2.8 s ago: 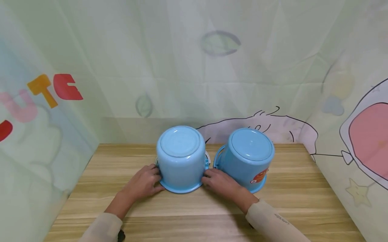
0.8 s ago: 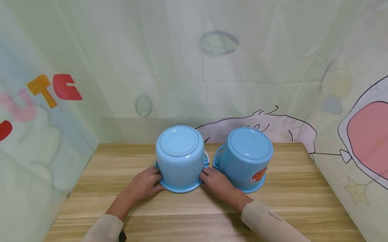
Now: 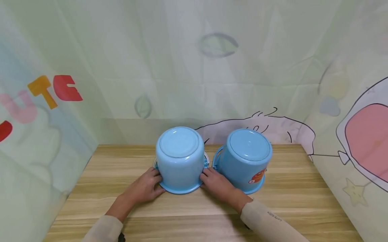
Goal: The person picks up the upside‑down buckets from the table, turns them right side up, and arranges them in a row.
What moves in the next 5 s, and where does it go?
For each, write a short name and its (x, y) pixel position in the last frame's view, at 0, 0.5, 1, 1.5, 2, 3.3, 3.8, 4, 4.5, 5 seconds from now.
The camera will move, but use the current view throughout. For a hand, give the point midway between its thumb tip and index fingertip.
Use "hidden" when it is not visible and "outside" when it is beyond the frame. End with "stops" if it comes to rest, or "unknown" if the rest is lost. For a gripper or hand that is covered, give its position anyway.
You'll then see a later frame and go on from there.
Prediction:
blue bucket with white handle: (180, 161) (182, 159) (183, 158) (183, 157) (183, 153) (186, 147) (186, 143) (187, 141) (185, 140) (183, 137)
left hand: (157, 186) (157, 185) (156, 182) (154, 181) (153, 178) (152, 173) (151, 170) (151, 168) (150, 166) (148, 164)
right hand: (193, 180) (196, 178) (197, 179) (199, 178) (200, 175) (205, 172) (206, 171) (206, 169) (206, 166) (206, 163)

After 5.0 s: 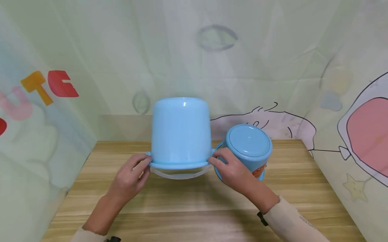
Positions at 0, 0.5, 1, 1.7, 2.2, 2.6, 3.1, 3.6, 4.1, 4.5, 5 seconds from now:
blue bucket with white handle: (181, 134) (181, 129) (182, 129) (184, 132) (184, 140) (184, 143) (184, 148) (185, 156) (185, 160) stops
left hand: (146, 161) (144, 157) (146, 152) (147, 147) (148, 146) (147, 146) (148, 144) (149, 143) (148, 142) (150, 140) (151, 138)
right hand: (205, 160) (205, 155) (205, 150) (207, 144) (206, 143) (206, 142) (205, 139) (205, 138) stops

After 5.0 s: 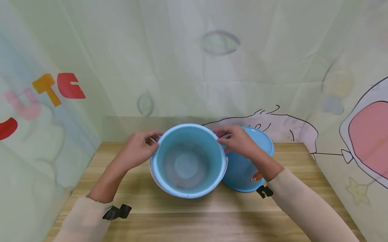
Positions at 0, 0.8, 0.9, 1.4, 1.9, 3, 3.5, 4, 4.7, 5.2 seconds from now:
blue bucket with white handle: (189, 161) (186, 162) (186, 162) (186, 161) (186, 161) (186, 160) (185, 158) (184, 154) (183, 149) (183, 146)
left hand: (155, 139) (153, 140) (153, 140) (154, 139) (154, 139) (152, 151) (152, 149) (151, 145) (152, 139) (152, 136)
right hand: (207, 136) (200, 136) (200, 136) (199, 134) (201, 134) (206, 153) (206, 150) (204, 145) (202, 138) (201, 135)

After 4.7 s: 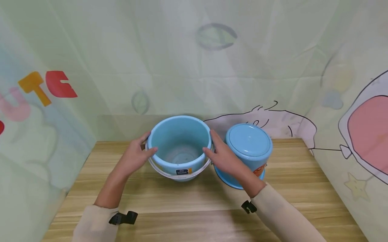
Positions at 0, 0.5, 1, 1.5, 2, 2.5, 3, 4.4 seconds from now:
left hand: (148, 139) (147, 135) (147, 134) (145, 130) (147, 126) (160, 133) (180, 147) (218, 178)
right hand: (199, 137) (198, 133) (197, 132) (199, 130) (216, 126) (245, 131) (271, 144) (259, 176)

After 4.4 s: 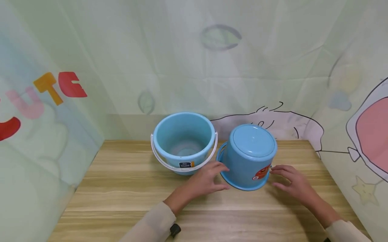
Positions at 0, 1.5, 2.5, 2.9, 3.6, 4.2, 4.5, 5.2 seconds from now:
left hand: (221, 178) (218, 179) (218, 178) (217, 180) (216, 175) (216, 172) stops

